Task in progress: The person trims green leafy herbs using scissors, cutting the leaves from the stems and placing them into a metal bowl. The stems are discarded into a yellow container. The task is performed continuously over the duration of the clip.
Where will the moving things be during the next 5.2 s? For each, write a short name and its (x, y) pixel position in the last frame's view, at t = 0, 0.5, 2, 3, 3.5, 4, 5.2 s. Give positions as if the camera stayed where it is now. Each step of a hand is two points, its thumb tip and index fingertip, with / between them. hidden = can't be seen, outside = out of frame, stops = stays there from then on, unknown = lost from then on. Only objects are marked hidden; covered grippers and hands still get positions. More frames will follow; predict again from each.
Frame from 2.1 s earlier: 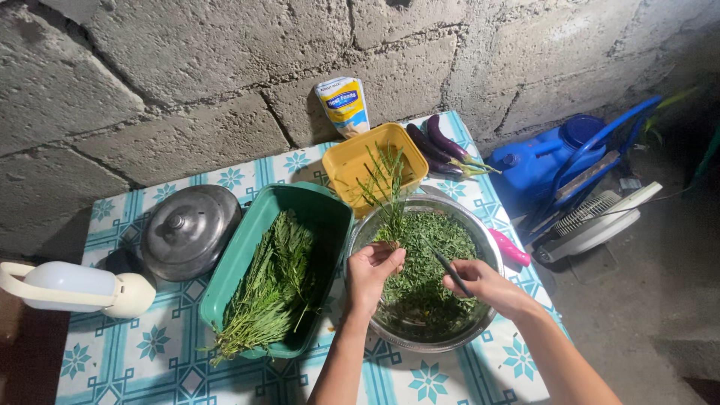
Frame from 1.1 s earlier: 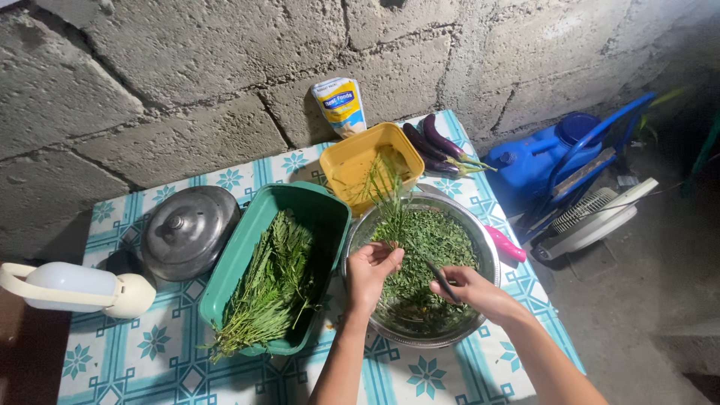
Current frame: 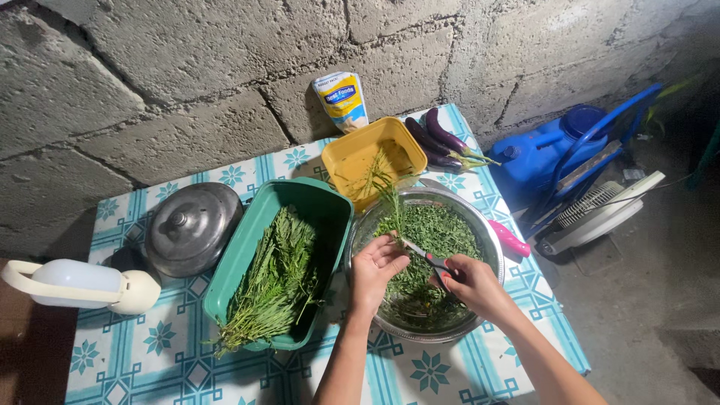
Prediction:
black-handled scissors: (429, 259) (432, 259) (437, 265) (427, 240) (441, 250) (450, 249) (439, 273)
left hand: (406, 261)/(397, 235) (406, 259)/(392, 235) (399, 251)/(388, 234) (403, 252)/(398, 239) (404, 253)/(399, 242) (411, 277)/(418, 266) (410, 249)/(408, 246)
right hand: (442, 279)/(449, 279) (446, 279)/(448, 260) (440, 279)/(441, 284) (423, 258)/(418, 256) (437, 272)/(444, 273) (452, 266)/(452, 266) (431, 287)/(435, 294)

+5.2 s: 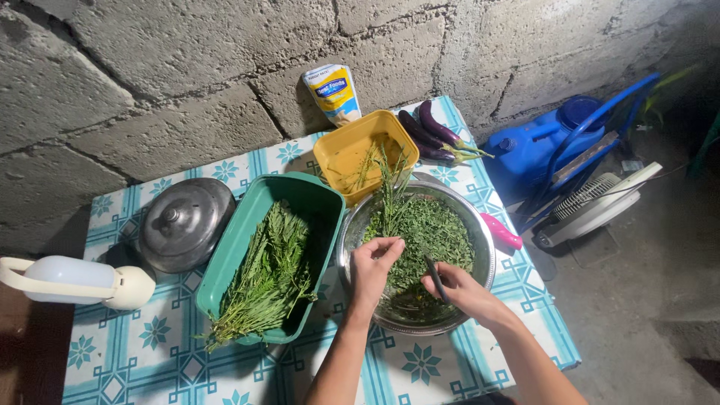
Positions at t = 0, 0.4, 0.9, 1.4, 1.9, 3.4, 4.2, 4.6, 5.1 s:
black-handled scissors: (431, 267) (433, 266) (429, 264) (431, 260) (438, 251) (423, 258) (424, 263) (418, 265) (414, 266)
left hand: (401, 243)/(400, 240) (402, 243)/(401, 240) (404, 244)/(403, 239) (411, 244)/(405, 242) (389, 243)/(382, 243) (386, 240)/(382, 239) stops
right hand: (423, 281)/(428, 288) (425, 277)/(439, 288) (423, 279)/(435, 288) (428, 273)/(438, 282) (446, 270)/(454, 260) (415, 269)/(427, 280) (415, 275)/(429, 289) (410, 277)/(428, 290) (407, 278)/(424, 292)

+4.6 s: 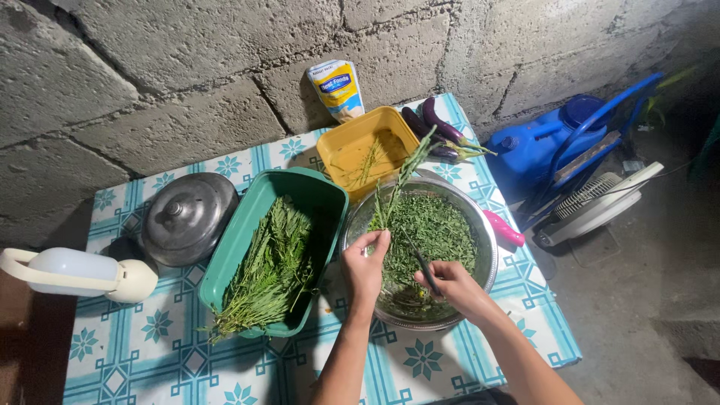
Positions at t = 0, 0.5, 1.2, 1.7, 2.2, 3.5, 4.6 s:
black-handled scissors: (422, 262) (418, 263) (421, 258) (418, 259) (421, 258) (432, 248) (427, 250)
right hand: (414, 274)/(432, 287) (412, 276)/(428, 289) (413, 277)/(429, 287) (416, 277)/(426, 284) (426, 277)/(427, 278) (425, 263)/(444, 270) (421, 265)/(437, 272)

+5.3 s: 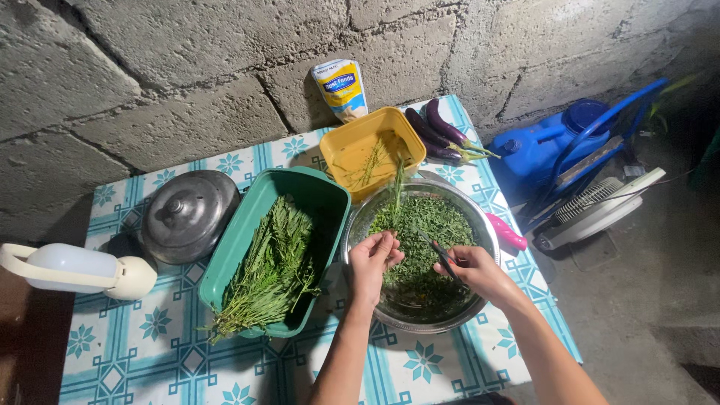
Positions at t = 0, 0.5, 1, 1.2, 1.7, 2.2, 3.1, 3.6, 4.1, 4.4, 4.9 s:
black-handled scissors: (439, 253) (430, 256) (422, 249) (421, 251) (422, 256) (430, 221) (441, 250) (441, 251) (436, 256) stops
bunch of green herb sprigs: (397, 200) (393, 199) (396, 201) (398, 197) (403, 203) (397, 203) (380, 199) stops
left hand: (388, 237)/(394, 235) (383, 236)/(387, 231) (388, 236)/(393, 233) (390, 237)/(394, 227) (398, 247)/(399, 227) (398, 249)/(398, 236) (391, 242)/(393, 243) stops
right hand: (434, 267)/(448, 274) (428, 272)/(441, 278) (430, 266)/(438, 255) (432, 269)/(440, 262) (428, 274)/(433, 279) (420, 235)/(419, 233) (434, 265)/(432, 269) (436, 263)/(439, 264) (430, 268)/(438, 275) (432, 265)/(442, 277) (433, 267)/(446, 279)

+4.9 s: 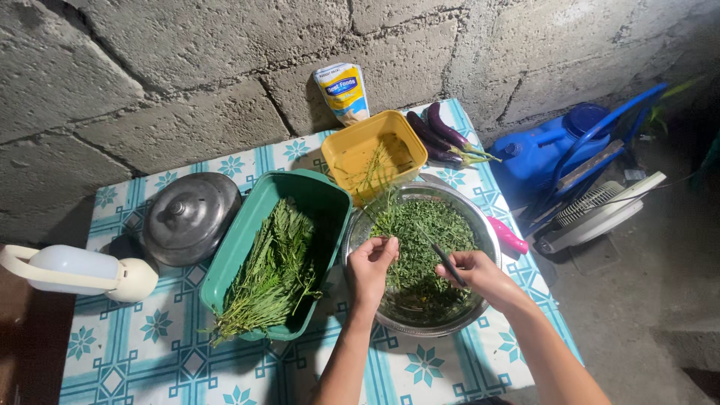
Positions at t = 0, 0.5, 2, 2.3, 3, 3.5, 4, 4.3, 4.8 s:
bunch of green herb sprigs: (381, 201) (382, 200) (387, 200) (388, 199) (383, 200) (365, 215) (379, 197) stops
right hand: (435, 268)/(448, 280) (430, 271)/(447, 284) (432, 272)/(437, 274) (432, 271)/(442, 278) (438, 268)/(443, 274) (428, 276)/(429, 275) (427, 259)/(435, 271) (434, 259)/(447, 269) (439, 260)/(451, 271)

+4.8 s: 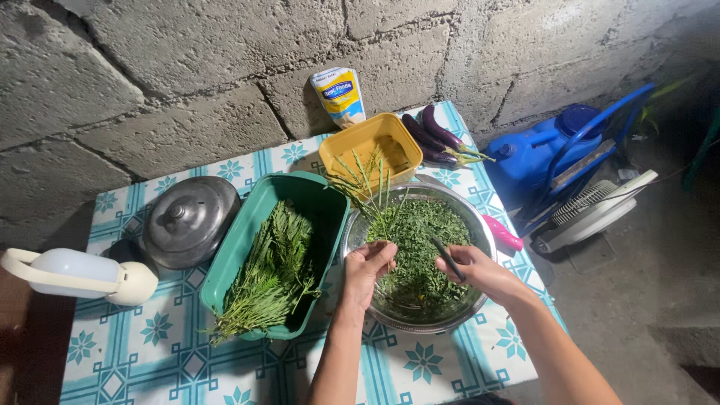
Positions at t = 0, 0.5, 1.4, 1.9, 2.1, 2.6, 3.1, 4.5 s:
black-handled scissors: (442, 251) (442, 258) (436, 261) (436, 262) (429, 261) (426, 261) stops
right hand: (434, 261)/(447, 272) (438, 266)/(441, 271) (431, 275)/(447, 285) (431, 275)/(446, 286) (425, 275)/(441, 284) (424, 276)/(441, 286) (421, 275)/(440, 284) (418, 280)/(436, 287)

